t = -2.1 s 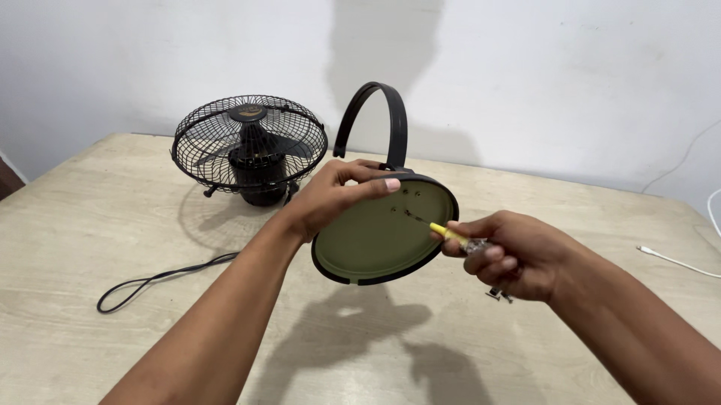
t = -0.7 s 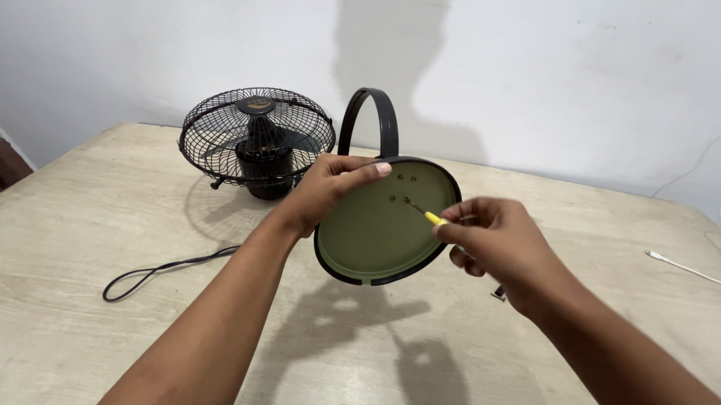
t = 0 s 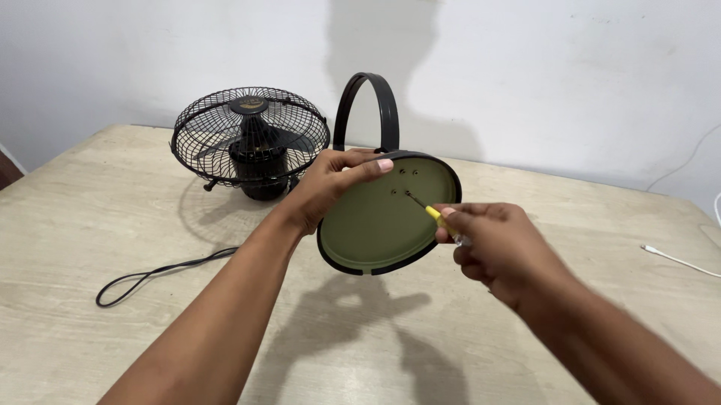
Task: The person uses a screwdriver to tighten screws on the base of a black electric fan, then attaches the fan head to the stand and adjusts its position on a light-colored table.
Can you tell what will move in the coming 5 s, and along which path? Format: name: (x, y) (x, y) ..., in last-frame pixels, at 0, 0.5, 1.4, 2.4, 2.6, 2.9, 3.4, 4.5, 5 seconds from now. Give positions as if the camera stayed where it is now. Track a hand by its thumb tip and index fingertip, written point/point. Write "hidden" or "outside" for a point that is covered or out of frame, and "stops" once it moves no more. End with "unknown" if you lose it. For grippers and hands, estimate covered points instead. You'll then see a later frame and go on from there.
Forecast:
black fan stand with round base and curved arm: (389, 205) (392, 191) (388, 197) (389, 196) (388, 195) (388, 193) (388, 205) (431, 150) (429, 165)
yellow and red screwdriver: (448, 227) (456, 202) (454, 220) (452, 219) (449, 226) (450, 219) (450, 227) (524, 112) (518, 139)
left hand: (387, 166)/(393, 173) (380, 148)/(390, 159) (390, 162)/(394, 167) (400, 162)/(401, 164) (403, 159)/(401, 166) (400, 157)/(399, 162) (397, 169)/(397, 174) (373, 61)/(397, 84) (380, 72)/(399, 95)
right hand: (453, 219)/(439, 218) (439, 209)/(437, 191) (459, 209)/(433, 208) (455, 204)/(435, 209) (438, 213)/(445, 224) (443, 219)/(435, 205) (446, 207)/(444, 218) (521, 121)/(536, 98) (507, 142)/(515, 127)

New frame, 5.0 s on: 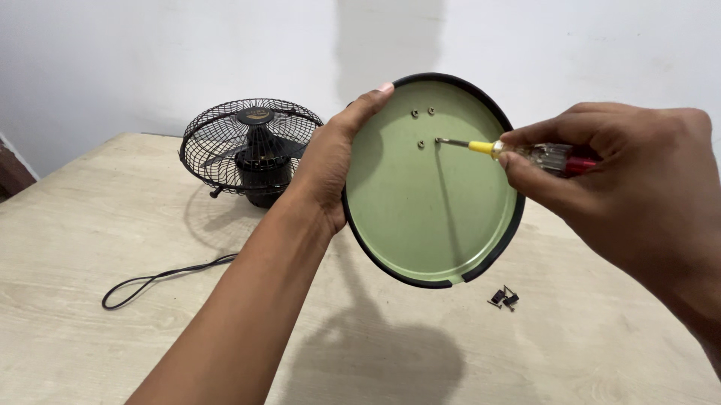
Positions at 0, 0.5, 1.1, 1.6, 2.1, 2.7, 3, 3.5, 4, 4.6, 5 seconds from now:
black fan stand with round base and curved arm: (433, 178) (415, 199) (399, 230) (404, 230) (403, 239) (404, 235) (403, 233) (408, 223) (409, 225) (408, 227) (422, 222)
yellow and red screwdriver: (518, 154) (503, 159) (483, 217) (495, 237) (470, 240) (479, 238) (475, 236) (489, 237) (460, 223) (481, 253) (508, 239)
left hand: (385, 89)/(403, 110) (403, 115)/(409, 147) (414, 162)/(406, 192) (410, 164)/(409, 192) (429, 186)/(423, 206) (421, 175)/(416, 200) (423, 178)/(416, 202) (420, 172)/(416, 187) (430, 174)/(427, 188) (412, 199)/(422, 191) (425, 198)/(433, 175)
right hand: (508, 157)/(515, 142) (491, 172)/(492, 155) (481, 219)/(459, 214) (496, 233)/(470, 230) (482, 263)/(463, 236) (465, 244)/(468, 225) (465, 244)/(459, 237) (473, 216)/(461, 224) (487, 240)/(453, 207) (460, 227)/(456, 241) (475, 199)/(468, 235)

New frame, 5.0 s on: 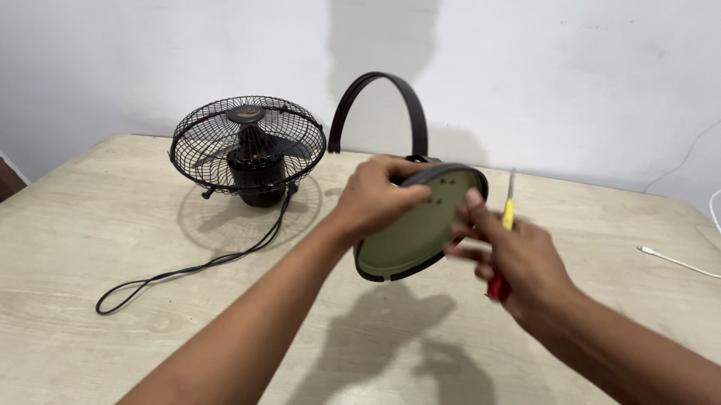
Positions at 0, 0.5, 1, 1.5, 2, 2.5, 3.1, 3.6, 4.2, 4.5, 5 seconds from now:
black fan stand with round base and curved arm: (419, 218) (454, 213) (424, 253) (401, 240) (397, 239) (397, 234) (396, 231) (397, 225) (400, 230) (398, 228) (404, 233)
yellow and red screwdriver: (505, 234) (520, 238) (483, 257) (444, 207) (398, 185) (401, 184) (409, 184) (410, 176) (408, 177) (408, 176) (413, 179)
left hand: (422, 194)/(430, 171) (499, 226)/(469, 147) (377, 223)/(381, 232) (357, 237)/(359, 233) (364, 244)/(365, 240) (372, 245)/(358, 234) (393, 294)/(396, 281) (393, 293)/(395, 276) (398, 304)/(399, 251) (401, 303)/(403, 240) (394, 102)/(397, 68)
right hand: (472, 195)/(466, 230) (492, 203)/(490, 218) (481, 237)/(472, 243) (444, 212)/(452, 216) (410, 197)/(418, 202) (418, 193)/(427, 198) (416, 190)/(424, 196) (415, 188)/(424, 193) (415, 192)/(423, 198) (412, 193)/(419, 195) (410, 205)/(427, 193)

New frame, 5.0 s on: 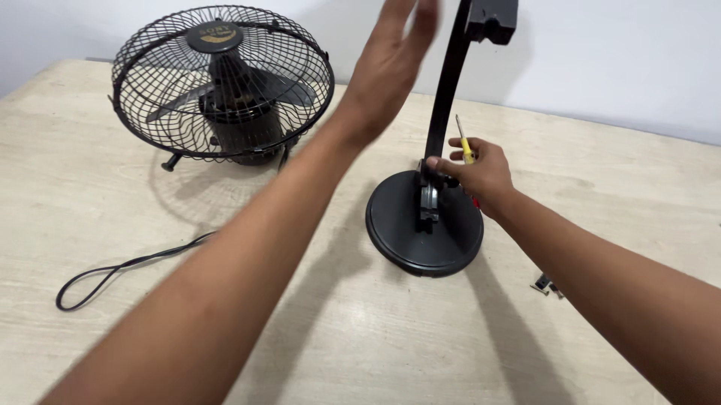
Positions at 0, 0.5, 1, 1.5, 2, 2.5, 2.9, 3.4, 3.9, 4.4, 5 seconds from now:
black fan stand with round base and curved arm: (427, 209) (424, 208) (437, 218) (415, 227) stops
yellow and red screwdriver: (469, 161) (468, 176) (484, 191) (521, 263) (521, 302) (502, 312) stops
black caged fan head with cord: (228, 88) (228, 88) (228, 88) (228, 88) (228, 88) (228, 88) (228, 88) (228, 88) (388, 115) (404, 147) (430, 246)
left hand: (426, 23)/outside (565, 36)/outside (511, 32)/outside (432, 234)/(413, 184) (401, 262)/(389, 214) (347, 255)/(352, 231) (246, 240)/(252, 240) (211, 107)/(224, 132) (292, 7)/(312, 54) (283, 64)/(287, 69) (302, 150)/(311, 155)
right hand: (429, 163)/(450, 147) (428, 187)/(438, 167) (439, 188)/(459, 169) (494, 243)/(504, 226) (482, 279)/(505, 268) (471, 268)/(496, 260) (435, 230)/(445, 224) (483, 104)/(459, 142) (517, 105)/(451, 105) (545, 113)/(469, 135) (596, 150)/(504, 187)

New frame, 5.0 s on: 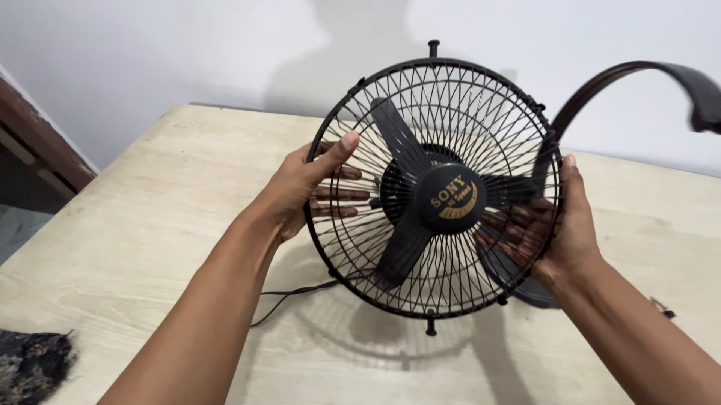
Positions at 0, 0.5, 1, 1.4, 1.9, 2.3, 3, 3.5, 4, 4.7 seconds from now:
black caged fan head with cord: (433, 189) (430, 214) (428, 231) (431, 226) (453, 219) (443, 206) (458, 203) (459, 188) (449, 179) (442, 177)
left hand: (352, 139)/(351, 154) (350, 162)/(351, 173) (350, 180)/(350, 177) (351, 196)/(349, 164) (340, 178)/(364, 193) (363, 252)/(369, 249) (333, 101)/(342, 101) (356, 109)/(356, 113) (413, 96)/(386, 84) (484, 79)/(511, 48)
right hand: (574, 159)/(506, 191) (566, 180)/(500, 205) (572, 139)/(490, 175) (563, 132)/(490, 192) (600, 151)/(536, 190) (611, 157)/(531, 188) (632, 159)/(547, 191) (624, 150)/(558, 184) (603, 143)/(544, 179) (596, 139)/(540, 173)

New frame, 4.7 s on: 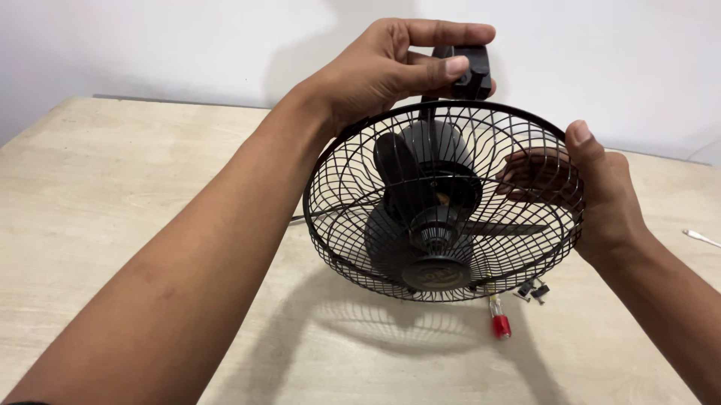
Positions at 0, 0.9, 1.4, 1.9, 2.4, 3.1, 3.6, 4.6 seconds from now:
black fan stand with round base and curved arm: (419, 231) (419, 231) (419, 231) (419, 231) (419, 231) (418, 237) (412, 311) (424, 344)
black caged fan head with cord: (442, 198) (448, 180) (454, 172) (452, 150) (442, 135) (452, 120) (439, 141) (424, 178)
left hand: (465, 72)/(489, 36) (438, 56)/outside (340, 147)/(369, 115) (378, 154)/(365, 107) (342, 81)/(347, 97) (344, 62)/(346, 84) (340, 81)/(337, 108) (342, 117)/(336, 148)
right hand: (583, 129)/(523, 165) (592, 117)/(537, 149) (603, 110)/(538, 140) (600, 67)/(526, 116) (530, 124)/(505, 129) (430, 238)/(427, 219) (435, 298)/(431, 284) (437, 329)/(437, 312)

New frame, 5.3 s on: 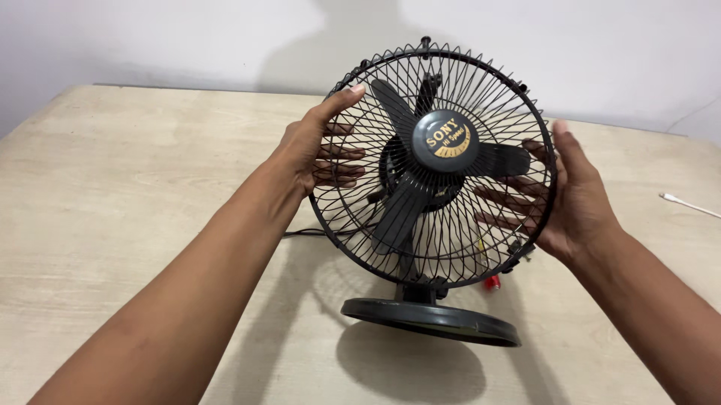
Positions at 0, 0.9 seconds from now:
black caged fan head with cord: (433, 165) (450, 161)
left hand: (357, 95)/(350, 130) (382, 78)/(368, 123)
right hand: (566, 121)/(509, 143) (579, 123)/(550, 145)

